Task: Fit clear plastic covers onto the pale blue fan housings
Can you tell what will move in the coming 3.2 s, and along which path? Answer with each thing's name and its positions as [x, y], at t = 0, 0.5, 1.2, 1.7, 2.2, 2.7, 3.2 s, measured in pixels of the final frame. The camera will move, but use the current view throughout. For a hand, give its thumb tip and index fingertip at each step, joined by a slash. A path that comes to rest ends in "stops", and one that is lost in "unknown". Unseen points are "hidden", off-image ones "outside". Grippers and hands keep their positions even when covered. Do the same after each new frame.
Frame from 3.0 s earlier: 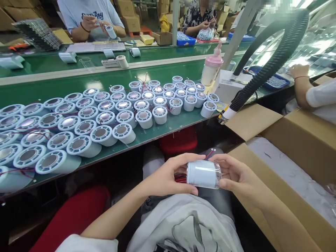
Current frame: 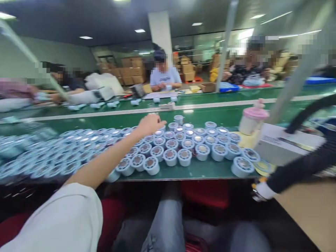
pale blue fan housing: [151, 165] [147, 169] [192, 224] [203, 218] [208, 219] [209, 224] [207, 228]
clear plastic cover: hidden hidden [219, 211] [217, 227] [220, 226] [221, 232] [219, 236]
left hand: [164, 135]/[160, 133] [162, 172]/[153, 166] [163, 184]/[166, 188] [208, 249]/[213, 211] [207, 236]/[213, 202] outside/[217, 207] outside/[215, 211]

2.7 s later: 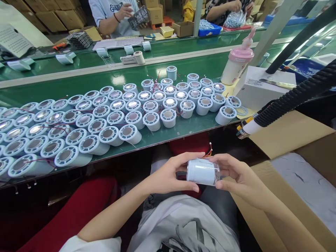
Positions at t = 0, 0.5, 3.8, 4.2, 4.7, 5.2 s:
pale blue fan housing: [201, 172] [199, 175] [141, 74] stops
clear plastic cover: [211, 173] [208, 176] [142, 78] stops
pale blue fan housing: [130, 134] [130, 134] [130, 134] [120, 141] [161, 170] [175, 197]
left hand: [201, 195]/[206, 155] [198, 199]/[205, 159] [123, 101]/[121, 110] [22, 159]/[57, 155] [151, 158]/[172, 161] [177, 181]/[178, 178]
right hand: [213, 183]/[209, 163] [213, 170]/[208, 165] unknown

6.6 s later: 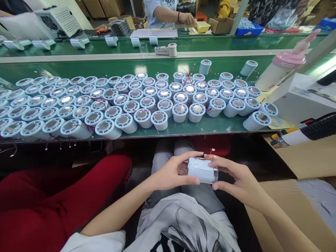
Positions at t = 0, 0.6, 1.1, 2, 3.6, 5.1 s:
pale blue fan housing: [201, 171] [204, 176] [205, 177] [205, 170] [225, 30] [235, 53]
clear plastic cover: [209, 172] [213, 177] [215, 178] [214, 171] [222, 36] [234, 58]
left hand: [202, 186]/[204, 156] [201, 200]/[209, 160] [199, 199]/[209, 161] [206, 186]/[206, 155] [257, 18]/[248, 14] [192, 141]/[183, 129]
right hand: [211, 186]/[207, 167] [217, 178]/[213, 167] [218, 162]/[213, 173] [218, 189]/[213, 159] unknown

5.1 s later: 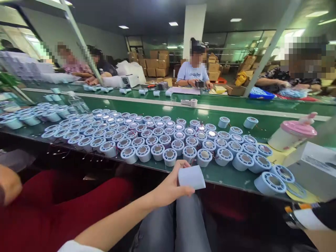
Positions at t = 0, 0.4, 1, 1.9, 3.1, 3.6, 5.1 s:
pale blue fan housing: [191, 178] [205, 223] [209, 216] [219, 222] [224, 230] [258, 215] hidden
clear plastic cover: hidden [228, 211] [223, 229] [230, 229] [236, 238] [266, 231] hidden
left hand: [194, 184]/[190, 171] [214, 212]/[214, 217] [215, 246]/[217, 206] [216, 247]/[227, 205] outside/[232, 213] [260, 216]/[261, 198] unknown

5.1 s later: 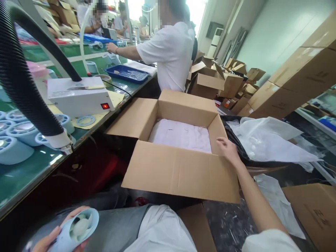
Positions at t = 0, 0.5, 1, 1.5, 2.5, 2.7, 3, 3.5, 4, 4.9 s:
pale blue fan housing: hidden hidden [68, 250] outside outside outside outside outside outside [71, 179]
clear plastic cover: hidden hidden [147, 166] outside outside outside outside outside outside [81, 181]
right hand: [217, 142]/[217, 141] [195, 126]/[197, 125] [147, 168]/[139, 167] outside outside outside outside outside outside [83, 192]/[101, 169]

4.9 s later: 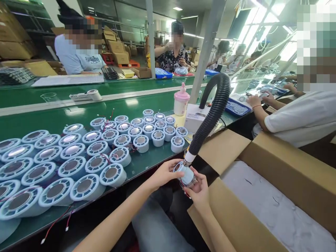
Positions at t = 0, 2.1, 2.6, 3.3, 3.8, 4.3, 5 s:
pale blue fan housing: [184, 172] [12, 151] stops
clear plastic cover: [190, 180] [18, 154] stops
pale blue fan housing: [6, 226] [6, 226] outside outside outside [143, 231] [144, 233]
clear plastic cover: hidden hidden hidden [135, 227] [150, 218] [142, 236] [140, 239]
left hand: [187, 175]/[186, 162] [7, 251]/outside outside [111, 217]/[127, 244] [130, 229]/[135, 251] outside/[141, 216] outside/[135, 214]

